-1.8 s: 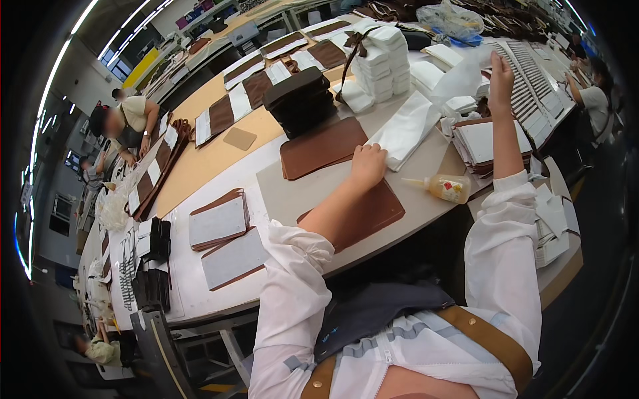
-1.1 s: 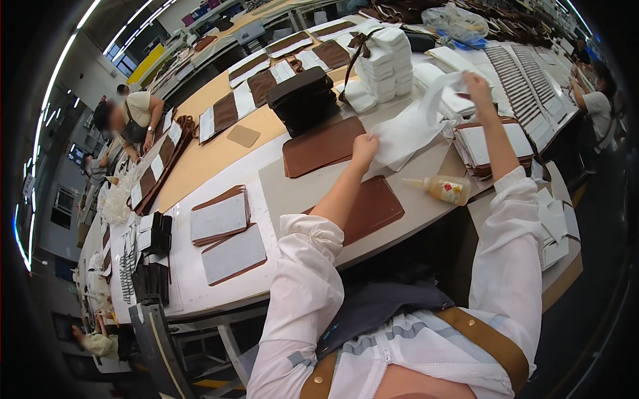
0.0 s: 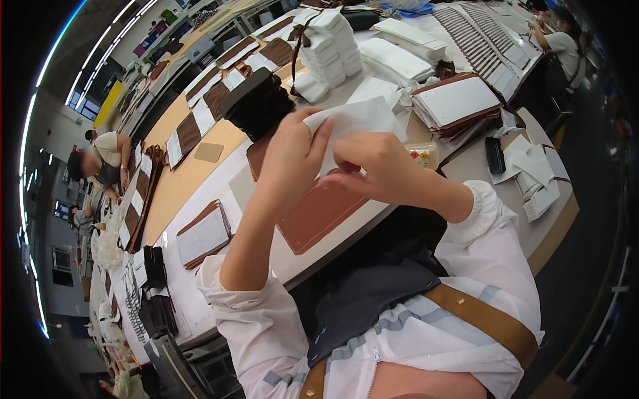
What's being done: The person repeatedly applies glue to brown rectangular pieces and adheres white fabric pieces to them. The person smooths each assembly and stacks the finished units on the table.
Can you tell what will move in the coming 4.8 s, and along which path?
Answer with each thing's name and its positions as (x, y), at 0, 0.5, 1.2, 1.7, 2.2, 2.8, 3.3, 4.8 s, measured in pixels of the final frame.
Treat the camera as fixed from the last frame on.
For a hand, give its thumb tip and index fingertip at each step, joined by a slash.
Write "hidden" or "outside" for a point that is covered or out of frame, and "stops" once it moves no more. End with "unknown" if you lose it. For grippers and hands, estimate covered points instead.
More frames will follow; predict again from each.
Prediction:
white fabric sheet: (359, 119) (294, 190) (322, 205) (334, 211) (331, 202) (331, 202) (331, 204) (329, 209)
left hand: (330, 123)/(331, 124) (261, 168)/(273, 163) (270, 221)/(279, 233) (296, 240)/(273, 227) (296, 232)/(286, 226) unknown
right hand: (332, 180)/(342, 160) (329, 213)/(321, 202) (357, 176)/(355, 176) (369, 178)/(368, 177) (363, 168)/(363, 167) (363, 168)/(362, 168) (364, 171)/(363, 166) (363, 176)/(354, 166)

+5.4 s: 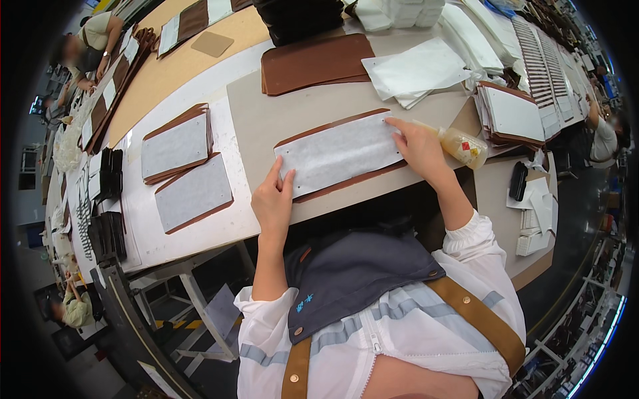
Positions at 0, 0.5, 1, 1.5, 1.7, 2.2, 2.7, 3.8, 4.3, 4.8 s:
left hand: (292, 172)/(280, 159) (291, 177)/(279, 159) (280, 173)/(270, 158) (399, 194)/(388, 152) (398, 194)/(387, 152) (287, 189)/(281, 170) (296, 205)/(293, 183) (331, 184)/(333, 171) (341, 181)/(341, 173) (334, 178)/(336, 174)
right hand: (398, 138)/(390, 123) (397, 138)/(390, 120) (404, 135)/(400, 116) (407, 167)/(403, 150) (407, 168)/(407, 147) (372, 162)/(389, 122) (365, 169)/(355, 155) (372, 173)/(369, 166) stops

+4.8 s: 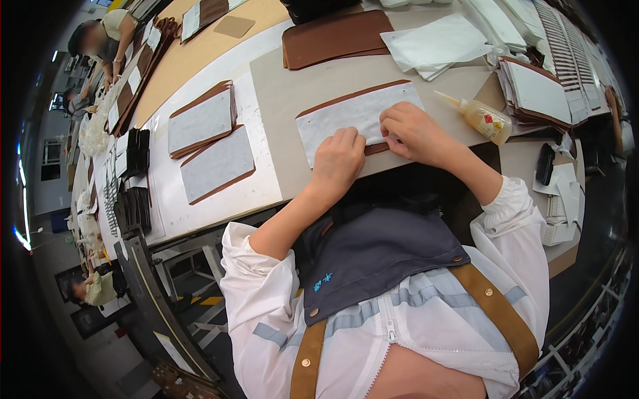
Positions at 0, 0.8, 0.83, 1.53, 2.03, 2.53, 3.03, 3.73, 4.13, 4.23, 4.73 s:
white fabric sheet: (359, 118) (360, 120) (360, 120) (360, 120) (360, 120) (360, 120) (360, 120) (228, 111) (192, 127) (197, 121) (197, 121)
brown rectangular leather piece: (359, 120) (359, 120) (359, 120) (359, 120) (359, 120) (359, 120) (359, 120) (228, 111) (192, 127) (197, 121) (197, 121)
left hand: (356, 149)/(358, 145) (351, 164)/(358, 146) (351, 168)/(357, 146) (364, 163)/(342, 122) (340, 148)/(301, 117) (357, 170)/(328, 131) (291, 145)/(288, 138) (190, 106)/(165, 95) (164, 120)/(143, 128) (194, 97)/(174, 97) (321, 64)/(320, 54)
right hand: (392, 140)/(390, 132) (400, 149)/(389, 139) (402, 149)/(391, 139) (378, 160)/(374, 124) (371, 133)/(376, 90) (357, 158)/(345, 122) (365, 135)/(369, 92) (417, 122)/(425, 95) (416, 123)/(423, 98) stops

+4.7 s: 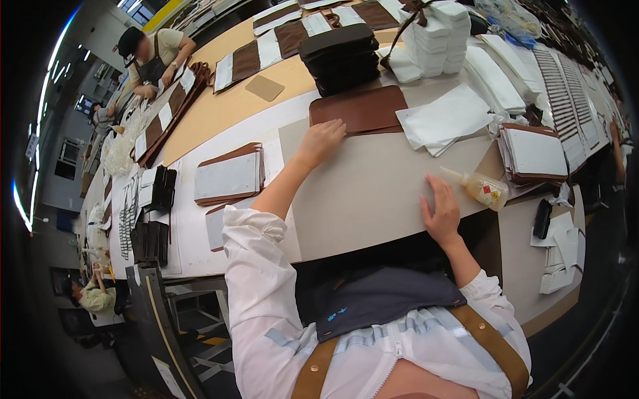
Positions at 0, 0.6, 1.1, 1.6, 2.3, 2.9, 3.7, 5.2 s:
brown rectangular leather piece: (359, 110) (349, 130) (379, 188) (386, 193) (384, 200) stops
glue squeeze bottle: (484, 190) (480, 187) (491, 185) (481, 173) (475, 178) (474, 179) (467, 181) (356, 190)
left hand: (343, 136)/(342, 126) (327, 155)/(327, 150) (349, 222)/(360, 215) (374, 254)/(376, 220) (327, 209)/(322, 197) (293, 219)/(302, 218) stops
right hand: (426, 198)/(430, 175) (477, 190)/(494, 170) (500, 190)/(510, 172) (484, 172)/(501, 161) (476, 176)/(494, 166) (477, 176)/(491, 168) (466, 180)/(487, 169) (354, 197)/(368, 163)

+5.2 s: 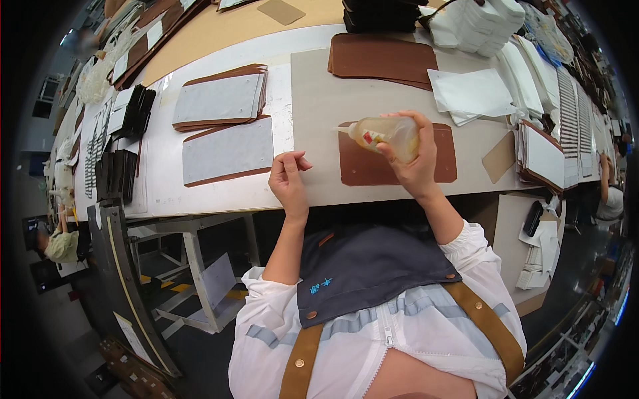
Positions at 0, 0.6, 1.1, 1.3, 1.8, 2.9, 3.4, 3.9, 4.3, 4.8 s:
glue squeeze bottle: (384, 136) (389, 108) (391, 140) (410, 144) (500, 118) (498, 143) (515, 180) (488, 215) (479, 215) (447, 216)
right hand: (377, 143)/(403, 111) (390, 111)/(398, 82) (396, 145)/(397, 112) (434, 136)/(419, 111) (515, 116)/(510, 103) (508, 139)/(508, 122) (529, 185)/(523, 170) (488, 220)/(509, 217) (473, 220)/(499, 217) (435, 224)/(467, 215)

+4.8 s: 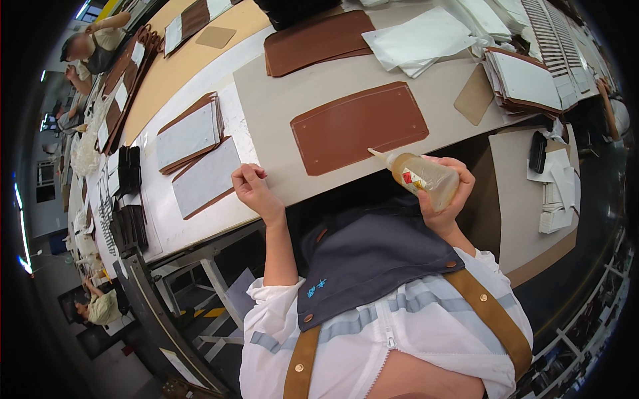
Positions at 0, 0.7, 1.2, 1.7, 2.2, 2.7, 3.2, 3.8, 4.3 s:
glue squeeze bottle: (423, 177) (369, 173) (481, 108) stops
white fabric sheet: (417, 40) (417, 40) (417, 40) (420, 34) (351, 25) (297, 142) (322, 111) (356, 124) (362, 124)
left hand: (243, 166)/(254, 173) (245, 167)/(256, 172) (243, 168)/(254, 174) (254, 151)/(260, 139) (315, 28)/(330, 38) (266, 121)/(280, 96) (255, 109)/(258, 115) (301, 142)/(281, 121) (306, 148)/(302, 136)
right hand: (414, 189)/(447, 169) (384, 188)/(401, 146) (496, 116)/(513, 111) (394, 60)/(386, 47) (339, 89)/(314, 60) (321, 166)/(306, 138) (397, 96)/(392, 93) (418, 101)/(412, 99) (420, 99)/(415, 97)

